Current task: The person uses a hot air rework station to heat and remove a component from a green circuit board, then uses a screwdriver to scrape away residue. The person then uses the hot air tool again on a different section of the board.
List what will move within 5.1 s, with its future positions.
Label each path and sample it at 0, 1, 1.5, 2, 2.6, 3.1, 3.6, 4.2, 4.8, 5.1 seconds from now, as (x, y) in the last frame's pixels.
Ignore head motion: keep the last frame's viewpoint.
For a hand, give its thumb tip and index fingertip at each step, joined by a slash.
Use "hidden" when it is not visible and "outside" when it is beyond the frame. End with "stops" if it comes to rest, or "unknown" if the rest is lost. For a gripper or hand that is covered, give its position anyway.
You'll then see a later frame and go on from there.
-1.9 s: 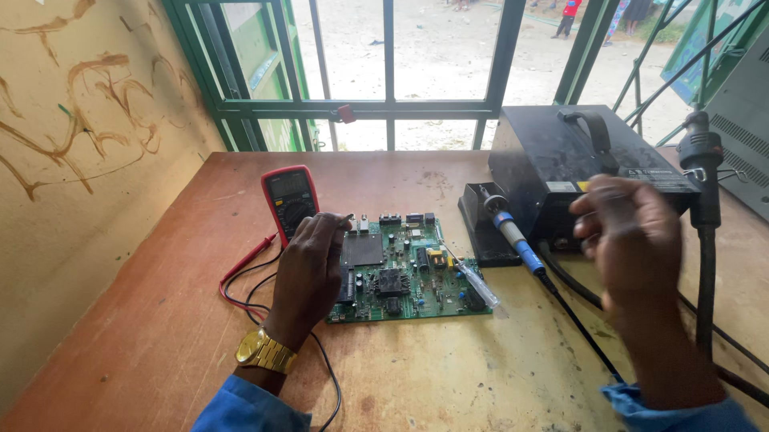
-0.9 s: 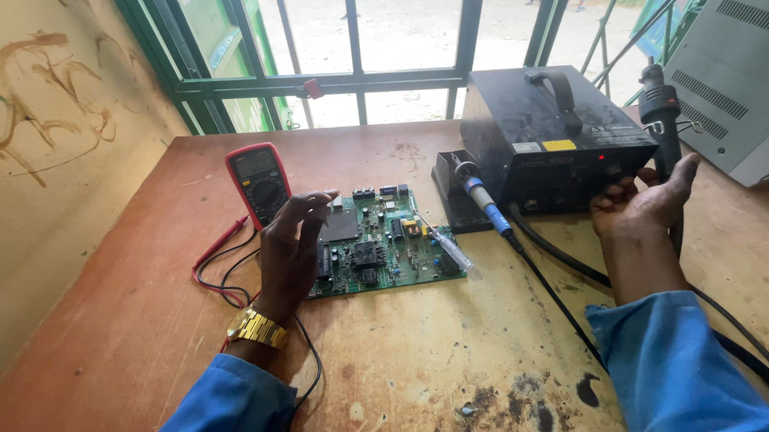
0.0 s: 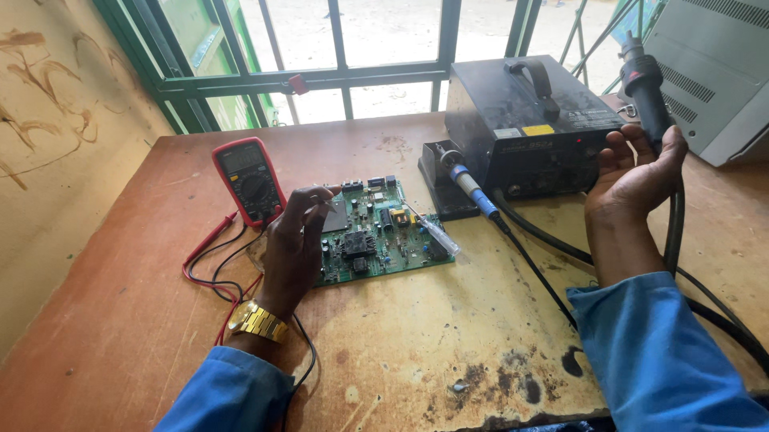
black hot air gun with hose: (646, 91) (477, 95) (436, 143) (432, 176) (418, 183) stops
left hand: (324, 207)/(328, 200) (338, 193)/(337, 186) (326, 188)/(327, 179) (334, 188)/(332, 180) (331, 194)/(328, 184) (332, 195)/(328, 181) (332, 197)/(327, 178) (339, 200)/(328, 179) stops
right hand: (675, 130)/(651, 122) (498, 98)/(495, 73) (438, 129)/(440, 135) (429, 155)/(431, 172) (411, 167)/(418, 192) (414, 170)/(420, 191) (414, 171)/(424, 196) (413, 170)/(422, 187) (416, 162)/(421, 180) (413, 165)/(419, 182)

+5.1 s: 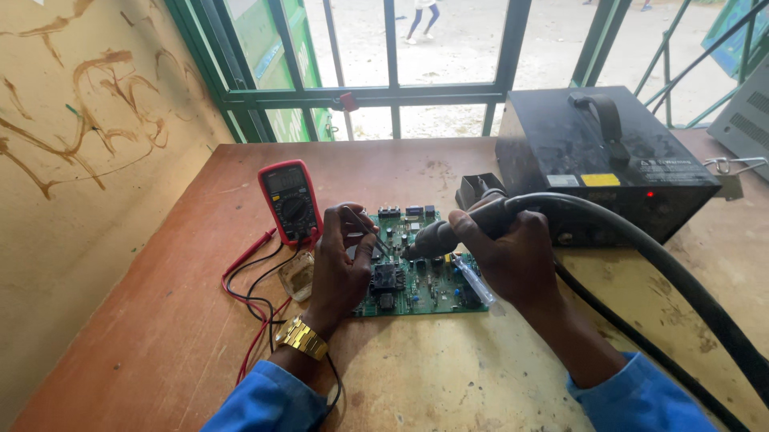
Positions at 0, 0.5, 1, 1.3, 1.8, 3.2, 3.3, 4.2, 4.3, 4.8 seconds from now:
left hand: (371, 234)/(360, 209) (371, 237)/(360, 211) (374, 239)/(363, 212) (373, 239)/(361, 214) (372, 240)/(361, 225) (375, 240)/(365, 212) (375, 241)/(366, 213) (378, 240)/(370, 216) stops

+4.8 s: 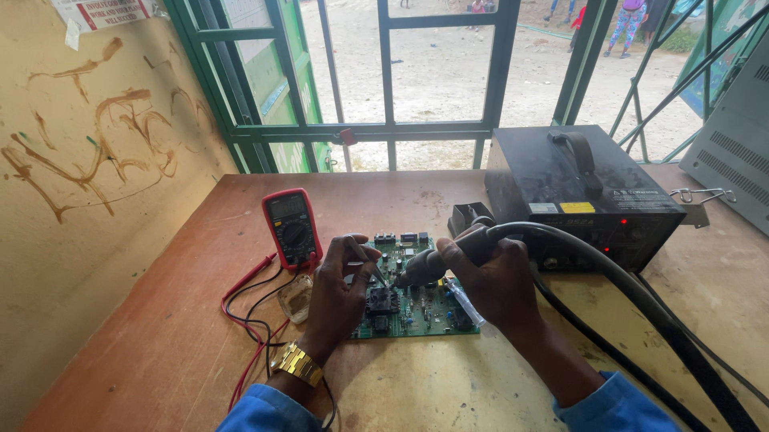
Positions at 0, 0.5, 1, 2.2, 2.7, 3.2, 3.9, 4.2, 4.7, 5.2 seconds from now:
left hand: (373, 263)/(366, 242) (373, 259)/(366, 240) (372, 261)/(367, 245) (380, 267)/(376, 255) stops

